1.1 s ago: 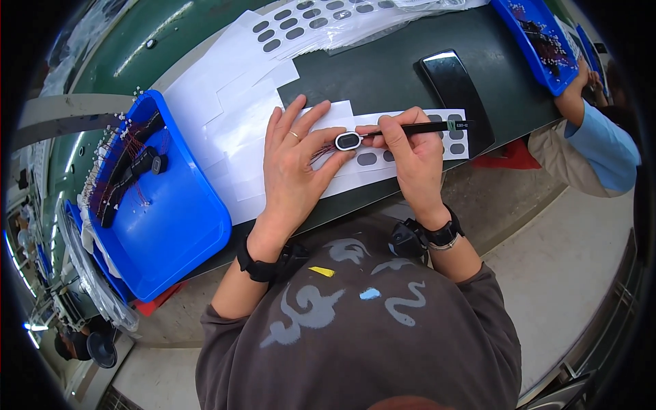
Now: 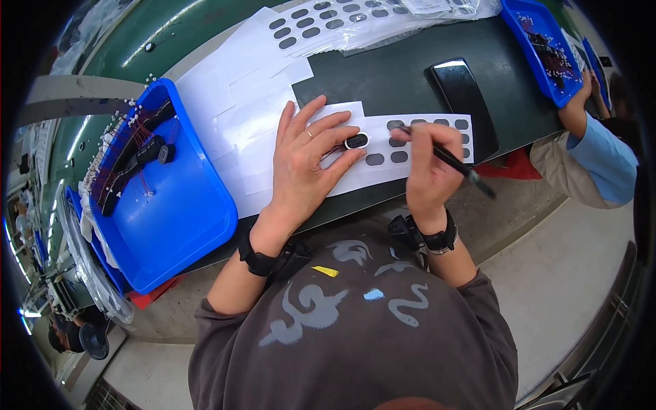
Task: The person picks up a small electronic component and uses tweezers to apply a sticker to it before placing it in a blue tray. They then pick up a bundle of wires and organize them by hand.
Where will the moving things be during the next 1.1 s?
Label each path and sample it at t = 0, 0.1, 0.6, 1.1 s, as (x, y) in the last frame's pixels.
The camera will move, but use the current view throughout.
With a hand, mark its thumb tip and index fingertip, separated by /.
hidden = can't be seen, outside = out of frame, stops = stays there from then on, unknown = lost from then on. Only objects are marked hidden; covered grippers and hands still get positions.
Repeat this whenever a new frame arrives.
black tweezers: (447, 158) (432, 184) (423, 165) (391, 155)
left hand: (357, 155)/(354, 135) (358, 156)/(355, 136) (354, 154)/(358, 127) (340, 146)/(335, 123)
right hand: (405, 134)/(403, 130) (412, 153)/(416, 130) (393, 156)/(394, 128) (371, 154)/(379, 144)

